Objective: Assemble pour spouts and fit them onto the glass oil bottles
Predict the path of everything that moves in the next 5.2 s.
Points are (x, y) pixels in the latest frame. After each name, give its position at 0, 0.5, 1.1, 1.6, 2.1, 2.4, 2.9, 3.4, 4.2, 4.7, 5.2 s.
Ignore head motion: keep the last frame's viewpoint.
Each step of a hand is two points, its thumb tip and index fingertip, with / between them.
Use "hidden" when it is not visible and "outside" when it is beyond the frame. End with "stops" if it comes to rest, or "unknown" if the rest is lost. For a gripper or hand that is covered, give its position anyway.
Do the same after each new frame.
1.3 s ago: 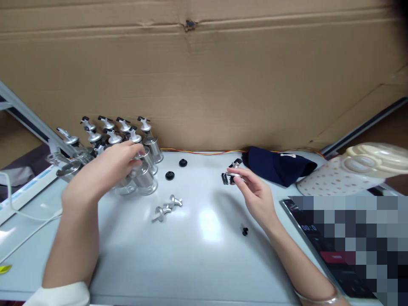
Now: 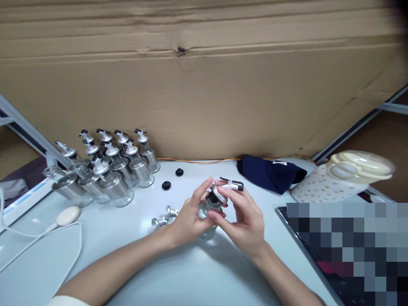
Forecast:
assembled silver pour spout with black lever: (218, 192) (218, 192) (216, 190) (216, 189) (219, 190) (215, 188) (215, 188) (219, 194) (218, 202) (222, 202) (164, 177)
glass oil bottle with steel sleeve: (207, 221) (208, 222) (209, 220) (208, 220) (207, 222) (207, 222) (207, 222) (207, 225) (207, 227) (208, 224) (162, 204)
left hand: (224, 218)/(213, 176) (222, 215)/(215, 182) (222, 214)/(212, 187) (222, 215)/(211, 189) (221, 219)/(216, 191) (222, 216)/(211, 192) (222, 215)/(213, 191) (220, 219)/(219, 195) (218, 223)/(210, 204) (219, 221)/(215, 203) (166, 201)/(170, 166)
right hand: (210, 209)/(216, 186) (206, 207)/(211, 182) (210, 208)/(209, 187) (212, 209)/(207, 191) (211, 210)/(210, 191) (210, 210)/(207, 188) (211, 210)/(206, 190) (213, 209)/(209, 196) (210, 217)/(207, 210) (217, 221)/(212, 206) (220, 210)/(225, 189)

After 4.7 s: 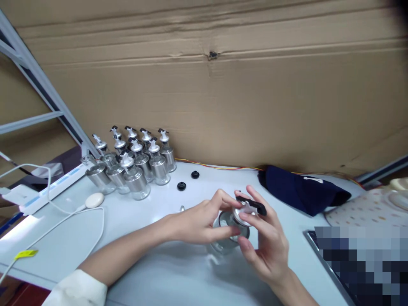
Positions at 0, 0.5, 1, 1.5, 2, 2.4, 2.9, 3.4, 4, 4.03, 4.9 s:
assembled silver pour spout with black lever: (245, 212) (187, 178) (146, 164) (148, 165) (150, 164) (144, 164) (120, 160) hidden hidden hidden (113, 153)
glass oil bottle with steel sleeve: (226, 234) (182, 204) (149, 188) (149, 187) (150, 187) (145, 185) (125, 183) (123, 180) (122, 177) stops
glass oil bottle with steel sleeve: (118, 177) (118, 177) (118, 177) (118, 177) (119, 179) (109, 168) (42, 178) (146, 190) (162, 181) (162, 181) (157, 183)
glass oil bottle with steel sleeve: (100, 178) (100, 178) (100, 178) (100, 178) (103, 180) (93, 175) (29, 182) (121, 190) (139, 184) stops
glass oil bottle with pour spout: (136, 180) (136, 180) (136, 180) (136, 180) (136, 180) (136, 180) (136, 180) (136, 180) (136, 180) (136, 180) (99, 176)
left hand: (240, 233)/(237, 213) (188, 202)/(195, 168) (144, 176)/(146, 165) (102, 149)/(96, 148) (116, 166)/(111, 166) (101, 146)/(94, 153) outside (142, 157)/(133, 162) (140, 168)/(145, 150) (131, 165)/(134, 144) (92, 163)/(87, 140)
right hand: (238, 233)/(236, 216) (240, 221)/(250, 200) (181, 217)/(171, 217) (158, 198)/(162, 168) (150, 195)/(154, 171) (146, 192)/(148, 173) (128, 190)/(127, 168) (137, 176)/(142, 169) (157, 189)/(160, 171) (157, 190)/(160, 172) (173, 185)/(167, 170)

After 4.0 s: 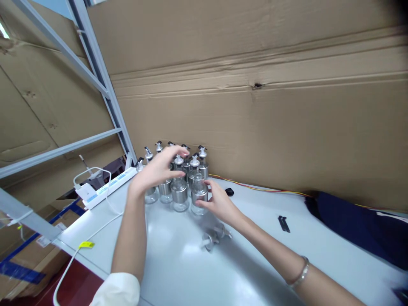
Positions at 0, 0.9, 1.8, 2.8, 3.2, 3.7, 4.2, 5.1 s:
glass oil bottle with pour spout: (150, 190) (149, 182) (153, 181) stops
silver spout body: (208, 243) (208, 243) (232, 262) (277, 262) (278, 258) (276, 263) stops
small black spout tip: hidden hidden outside (304, 268) (291, 240) (284, 243) (286, 243) (291, 251)
left hand: (182, 175)/(186, 157) (146, 171)/(142, 151) (228, 276)/(228, 260) (290, 284)/(285, 270) (280, 272)/(282, 262) (284, 281)/(280, 266) (286, 285)/(276, 267) (271, 277)/(268, 265)
right hand: (197, 202)/(199, 185) (217, 199)/(210, 183) outside (308, 277)/(303, 275) (295, 241)/(278, 237) (288, 244)/(284, 247) (290, 244)/(289, 252) (292, 247)/(273, 248)

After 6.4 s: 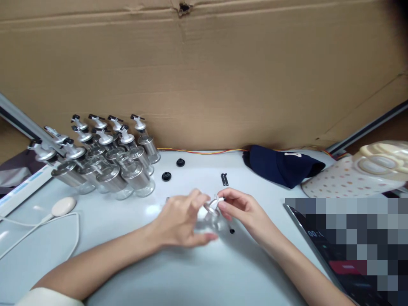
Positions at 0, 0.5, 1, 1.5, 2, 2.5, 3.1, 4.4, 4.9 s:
silver spout body: (212, 207) (213, 206) (218, 200) (215, 198) (213, 203) (211, 206) (211, 200) (209, 207) (209, 210)
black round stopper: (166, 176) (168, 176) (204, 200) (205, 206) (204, 202) (203, 206) (208, 202) (208, 211) (209, 214)
left hand: (220, 233)/(211, 200) (167, 175)/(165, 179) (203, 206)/(198, 200) (206, 212)/(201, 206) (202, 206)/(204, 200) (204, 209)/(207, 205) (203, 206)/(205, 195) (209, 219)/(210, 208) (206, 224)/(210, 212)
right hand: (215, 202)/(215, 203) (214, 203)/(224, 204) (222, 195)/(236, 207) (220, 195)/(232, 197) (214, 205)/(216, 202) (210, 206)/(211, 208) (211, 204)/(207, 197) (207, 220)/(213, 212) (209, 225)/(216, 217)

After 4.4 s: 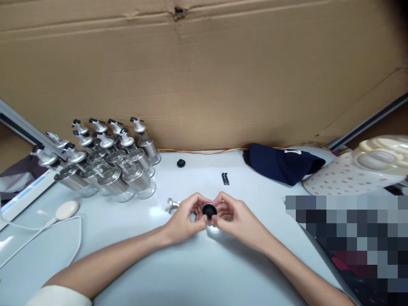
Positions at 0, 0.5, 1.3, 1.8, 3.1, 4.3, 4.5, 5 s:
black spout lever: (226, 178) (226, 178) (226, 178) (226, 178) (238, 194) (215, 189) stops
left hand: (210, 219)/(211, 207) (208, 223)/(211, 212) (206, 210)/(208, 205) (213, 217)/(217, 202) (213, 215)/(201, 183) (217, 227)/(208, 187) (217, 224)/(210, 189) (216, 223)/(206, 184)
right hand: (208, 219)/(214, 212) (211, 225)/(217, 217) (211, 216)/(216, 209) (213, 214)/(218, 214) (250, 196)/(246, 200) (226, 194)/(225, 202) (224, 199)/(222, 207) (226, 196)/(225, 204)

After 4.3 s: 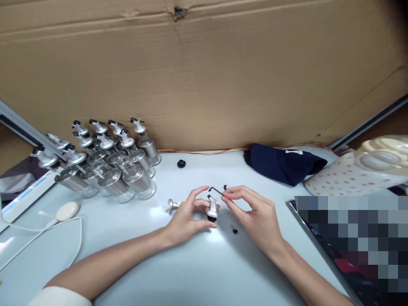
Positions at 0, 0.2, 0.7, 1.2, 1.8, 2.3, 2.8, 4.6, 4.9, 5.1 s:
glass oil bottle with steel sleeve: (138, 180) (138, 180) (138, 180) (138, 180) (138, 180) (138, 180) (138, 180) (118, 163) (176, 198) (207, 214)
silver spout body: (212, 208) (212, 206) (211, 206) (212, 207) (211, 204) (211, 204) (210, 198) (236, 183) (240, 181) (240, 181)
black round stopper: (212, 218) (211, 217) (210, 216) (211, 217) (210, 215) (210, 215) (211, 208) (235, 193) (238, 190) (237, 189)
small black spout tip: (209, 197) (208, 195) (208, 194) (208, 195) (208, 192) (208, 192) (204, 188) (239, 171) (243, 169) (244, 170)
black spout lever: (216, 190) (214, 195) (215, 192) (214, 193) (213, 193) (213, 195) (209, 190) (237, 170) (242, 168) (243, 169)
left hand: (218, 228)/(209, 188) (218, 225)/(211, 191) (217, 224)/(207, 185) (217, 227)/(208, 188) (215, 223)/(209, 188) (214, 224)/(208, 191) (212, 214)/(209, 199) (113, 165)/(117, 139) (164, 196)/(160, 169) (203, 210)/(201, 190)
right hand: (227, 196)/(226, 204) (225, 200)/(223, 208) (227, 197)/(226, 205) (224, 199)/(225, 208) (214, 211)/(213, 197) (215, 210)/(214, 205) (219, 204)/(214, 203) (238, 192)/(232, 185) stops

